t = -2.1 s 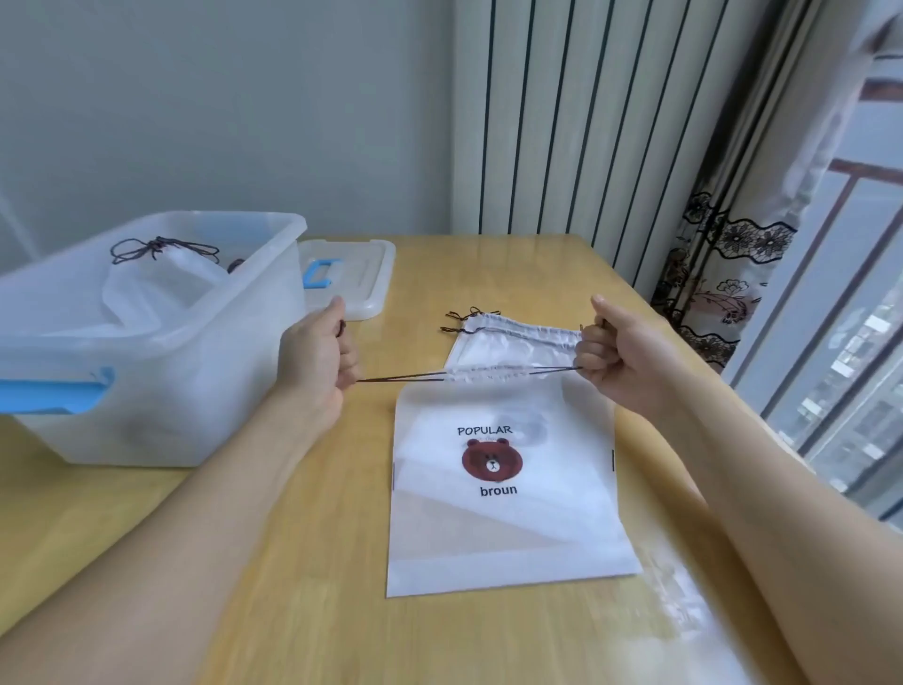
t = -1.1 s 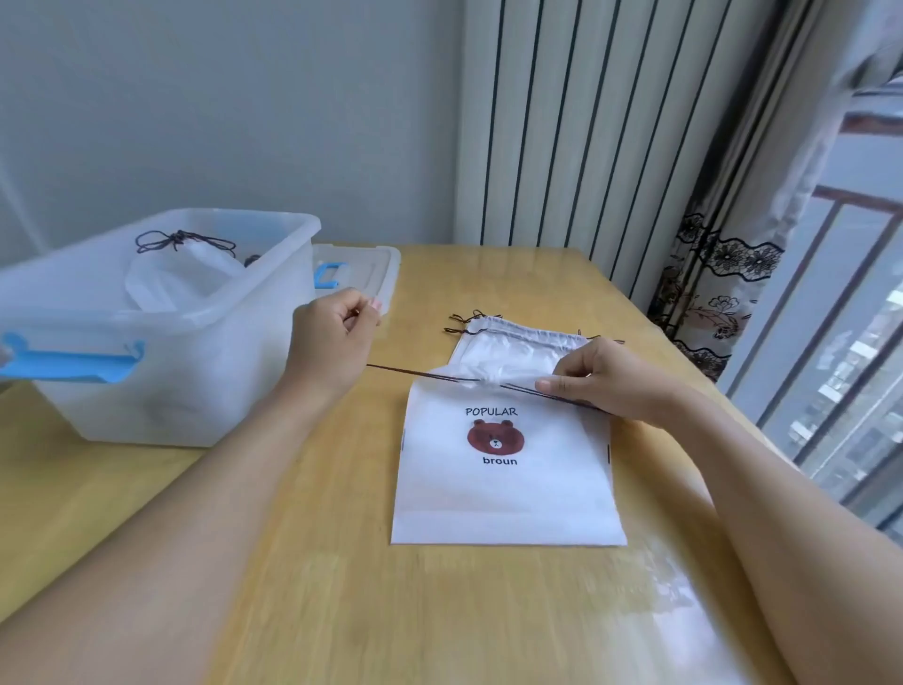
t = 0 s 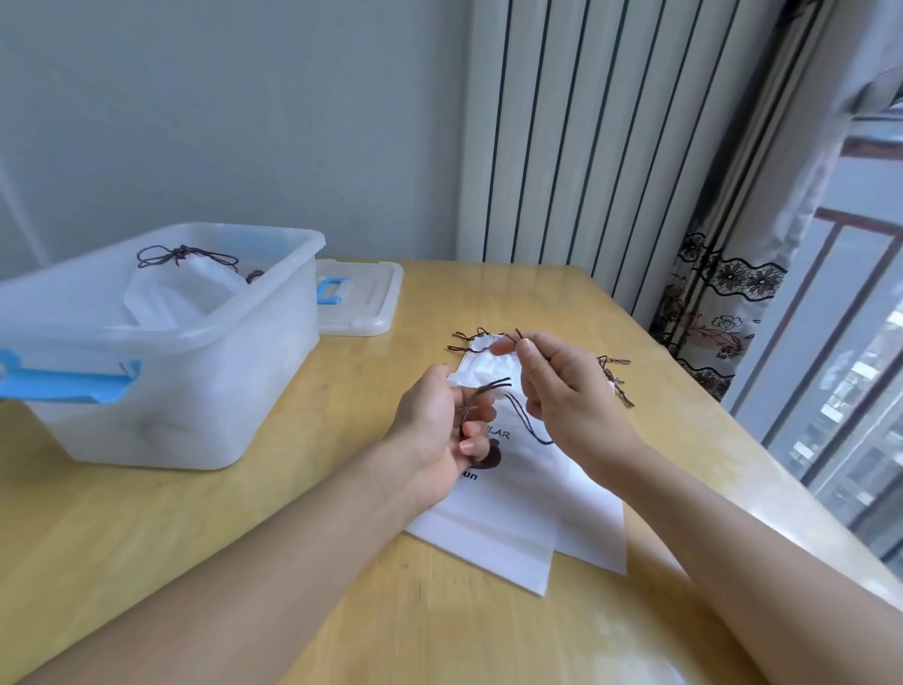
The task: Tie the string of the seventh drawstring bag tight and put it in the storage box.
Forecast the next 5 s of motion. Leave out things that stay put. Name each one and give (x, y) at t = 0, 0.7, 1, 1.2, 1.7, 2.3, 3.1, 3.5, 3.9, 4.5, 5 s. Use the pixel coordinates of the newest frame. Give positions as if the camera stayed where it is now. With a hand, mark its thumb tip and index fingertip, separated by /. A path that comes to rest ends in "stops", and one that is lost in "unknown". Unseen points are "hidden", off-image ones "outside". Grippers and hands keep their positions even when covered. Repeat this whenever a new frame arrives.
white drawstring bag with brown bear print: (485, 486) (483, 484) (487, 485) (487, 485) (484, 481) (479, 480) (473, 491) (482, 557) (477, 550) (430, 502) (453, 494)
left hand: (453, 370)/(486, 400) (494, 387)/(525, 392) (504, 398)/(513, 405) (510, 379)/(508, 398) (482, 386)/(505, 392) (467, 339)/(493, 350) (465, 332)/(492, 334) (475, 326)/(507, 352) (462, 321)/(490, 359) (436, 345)/(424, 349) (467, 390)/(430, 394)
right hand: (526, 341)/(495, 353) (485, 384)/(466, 389) (497, 380)/(485, 406) (503, 381)/(484, 399) (507, 377)/(513, 397) (531, 343)/(524, 357) (475, 412)/(494, 423) (504, 352)/(471, 337) (562, 311)/(533, 306) (546, 363)/(535, 378) (536, 398)/(544, 403)

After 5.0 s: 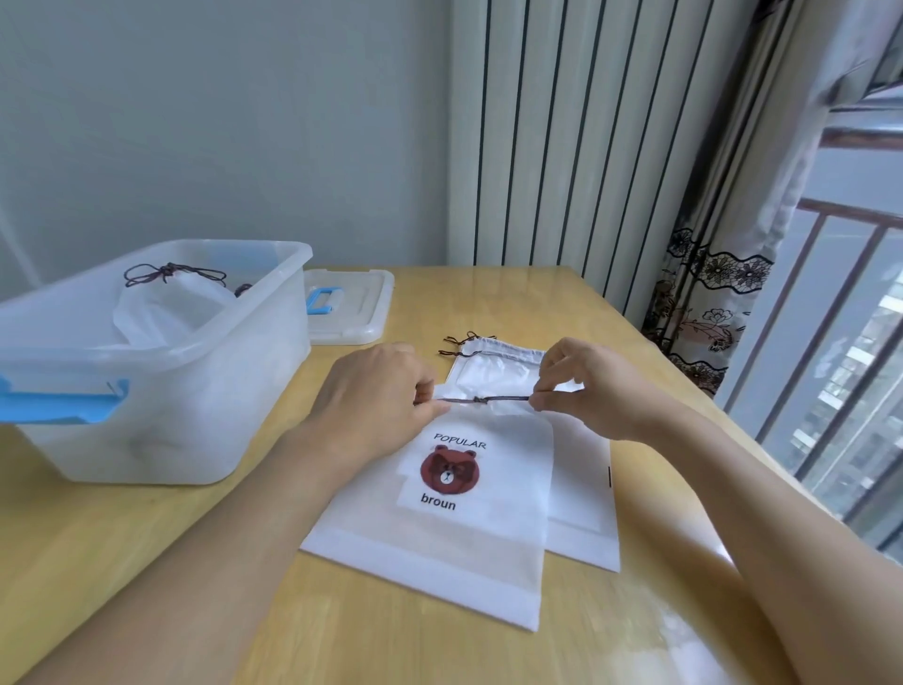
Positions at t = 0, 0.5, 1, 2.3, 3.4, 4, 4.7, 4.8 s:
white drawstring bag with brown bear print: (446, 499) (428, 524) (449, 535) (468, 557) (480, 553) (479, 578) (500, 557) (502, 557)
left hand: (456, 394)/(420, 400) (474, 377)/(465, 416) (487, 390)/(494, 415) (488, 378)/(499, 406) (486, 383)/(490, 374) (509, 420)/(514, 413) (469, 374)/(489, 385) (468, 373)/(489, 385)
right hand: (526, 399)/(533, 404) (493, 403)/(504, 419) (489, 421)/(520, 434) (499, 360)/(501, 384) (514, 367)/(504, 355) (489, 380)/(477, 382) (486, 381)/(495, 392) (488, 383)/(493, 392)

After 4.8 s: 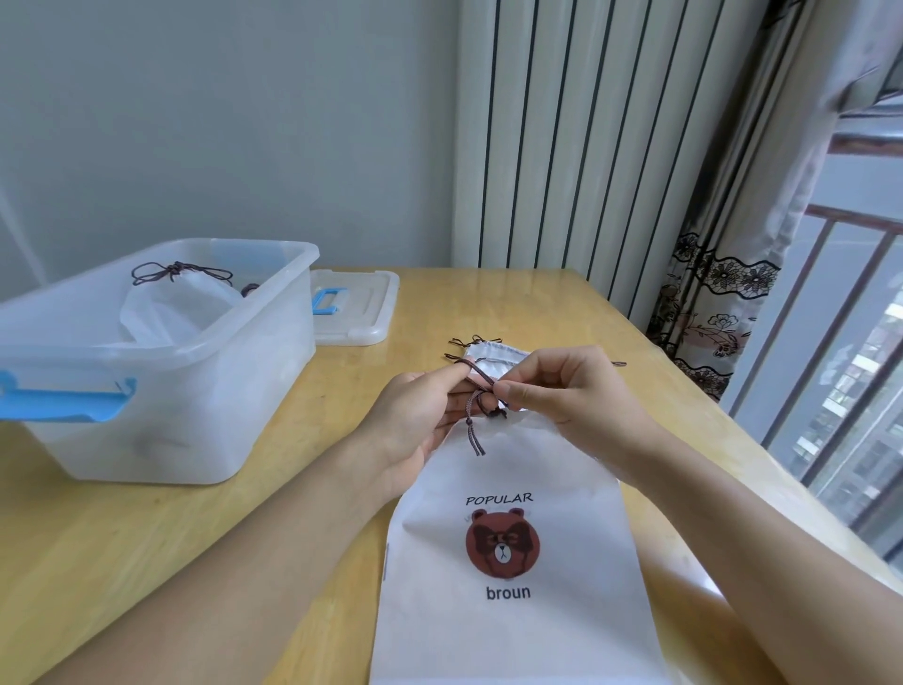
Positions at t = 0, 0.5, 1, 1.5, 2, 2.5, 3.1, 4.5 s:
white drawstring bag with brown bear print: (508, 562) (496, 570) (483, 556) (466, 549) (465, 563) (485, 565) (471, 552) (467, 560)
left hand: (475, 376)/(496, 388) (493, 389)/(505, 405) (481, 377)/(489, 393) (478, 375)/(480, 389) (489, 383)/(496, 387) (499, 383)/(504, 373) (492, 377)/(491, 361) (494, 389)/(501, 392)
right hand: (495, 386)/(500, 395) (493, 398)/(516, 420) (506, 403)/(494, 405) (508, 401)/(495, 396) (495, 406)/(499, 407) (490, 406)/(503, 407) (504, 397)/(490, 381) (511, 391)/(517, 400)

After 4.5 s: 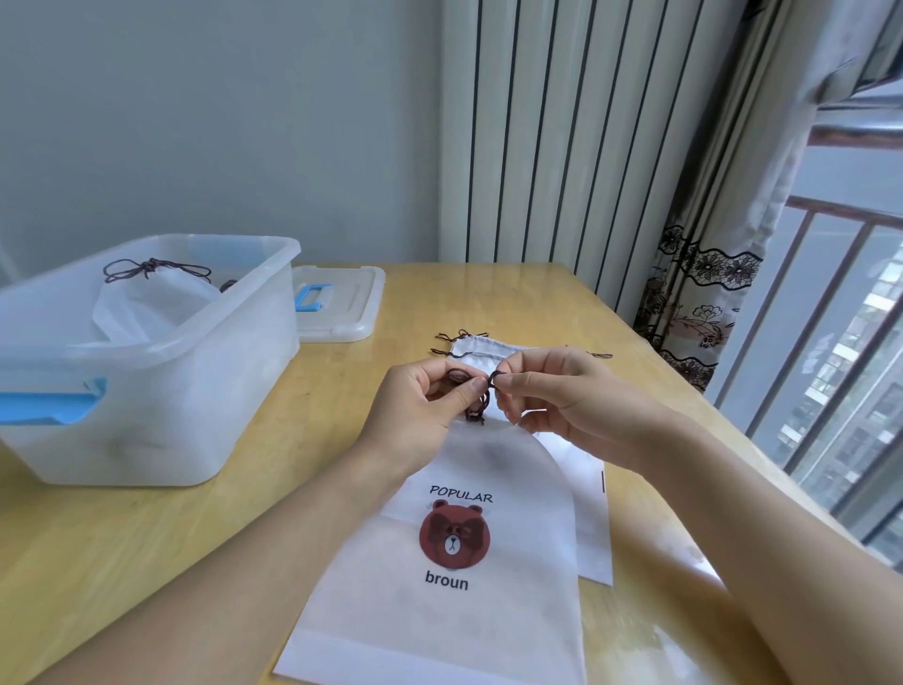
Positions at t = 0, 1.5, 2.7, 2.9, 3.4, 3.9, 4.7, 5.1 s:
white drawstring bag with brown bear print: (453, 555) (464, 552) (446, 558) (447, 558) (445, 558) (466, 562) (485, 559) (485, 556)
left hand: (479, 383)/(486, 386) (482, 387)/(492, 381) (480, 383)/(488, 378) (482, 384)/(491, 381) (477, 384)/(483, 375) (478, 384)/(485, 378) (484, 386)/(489, 375) (494, 393)/(500, 382)
right hand: (496, 385)/(501, 393) (487, 396)/(502, 393) (507, 402)/(480, 399) (495, 398)/(489, 391) (484, 394)/(495, 400) (481, 402)/(480, 391) (490, 395)/(485, 405) (502, 415)/(510, 419)

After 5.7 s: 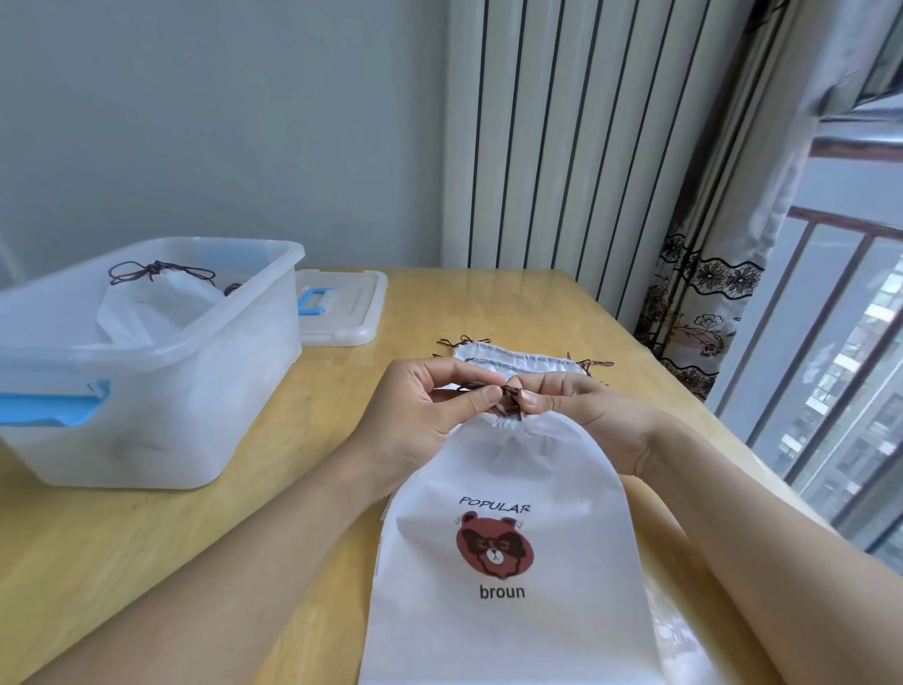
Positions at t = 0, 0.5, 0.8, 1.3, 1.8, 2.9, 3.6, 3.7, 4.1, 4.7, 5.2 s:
white drawstring bag with brown bear print: (505, 562) (576, 534) (557, 536) (450, 558) (451, 558) (485, 558) (454, 552) (451, 549) (435, 539) stops
left hand: (497, 397)/(500, 385) (492, 390)/(497, 375) (489, 389)/(500, 376) (500, 403)/(510, 393) (491, 405)/(498, 393) (464, 403)/(478, 380) (502, 403)/(502, 402) (497, 405)/(494, 403) (484, 383)/(491, 398) (483, 397)/(474, 373) (492, 392)/(479, 376)
right hand: (514, 403)/(495, 412) (519, 358)/(520, 376) (517, 378)/(486, 349) (488, 422)/(479, 425) (492, 411)/(490, 418) (499, 387)/(499, 406) (491, 383)/(493, 410) (489, 390)/(493, 415) (492, 376)/(505, 404) stops

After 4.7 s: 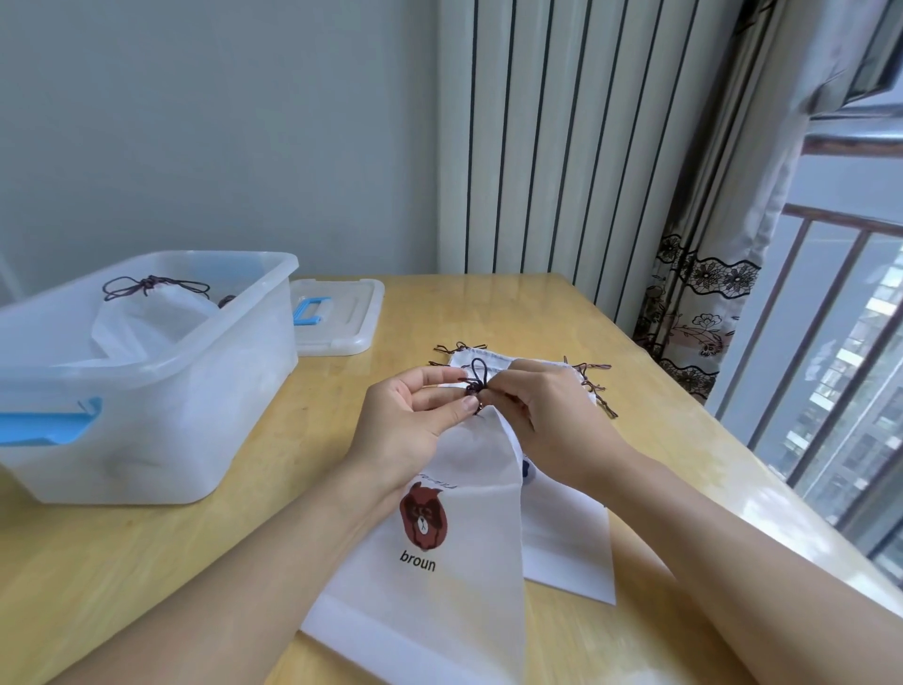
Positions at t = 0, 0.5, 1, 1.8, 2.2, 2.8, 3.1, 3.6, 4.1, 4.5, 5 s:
white drawstring bag with brown bear print: (427, 544) (431, 543) (406, 522) (384, 532) (380, 531) (393, 529) (382, 526) (382, 531) (400, 526) (385, 481) (405, 468)
left hand: (478, 404)/(469, 380) (486, 399)/(473, 383) (450, 379)/(460, 375) (473, 395)/(479, 390) (482, 392)/(492, 379) (478, 397)/(485, 408) (472, 390)/(495, 402) (472, 395)/(477, 387) (473, 403)/(479, 403) (454, 413)/(457, 419) (470, 376)/(461, 360)
right hand: (486, 386)/(494, 410) (492, 385)/(499, 412) (501, 373)/(505, 401) (488, 377)/(494, 412) (489, 372)/(492, 407) (491, 383)/(500, 411) (491, 387)/(481, 378) (491, 388)/(493, 419) (492, 398)/(481, 408) (526, 379)/(522, 403) (496, 383)/(493, 382)

